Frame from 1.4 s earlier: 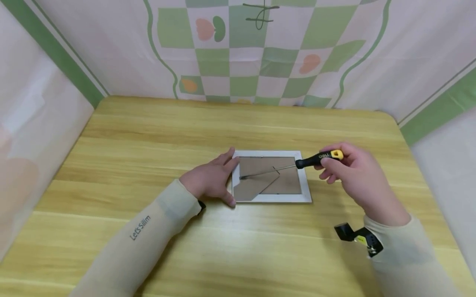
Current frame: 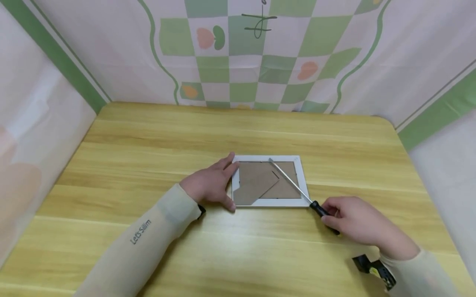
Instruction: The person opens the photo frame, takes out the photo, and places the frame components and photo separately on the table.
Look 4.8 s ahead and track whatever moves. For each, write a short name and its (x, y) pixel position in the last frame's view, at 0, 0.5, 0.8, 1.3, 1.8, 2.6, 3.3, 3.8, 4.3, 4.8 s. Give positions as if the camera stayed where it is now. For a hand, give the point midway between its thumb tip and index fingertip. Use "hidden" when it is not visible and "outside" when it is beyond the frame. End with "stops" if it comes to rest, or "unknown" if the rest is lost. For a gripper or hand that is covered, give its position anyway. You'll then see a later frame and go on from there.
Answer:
black and yellow screwdriver: (312, 204) (340, 200) (348, 199) (359, 204) (371, 202) stops
right hand: (329, 217) (355, 214) (365, 212) (372, 217) unknown

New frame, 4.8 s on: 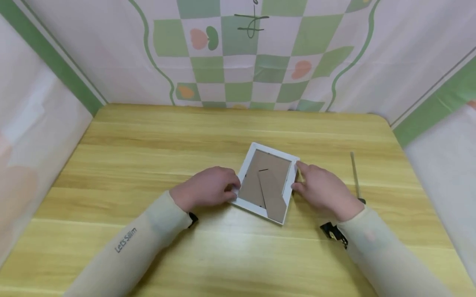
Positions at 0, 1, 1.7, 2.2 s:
right hand: (302, 175) (300, 184) (302, 179) (301, 178)

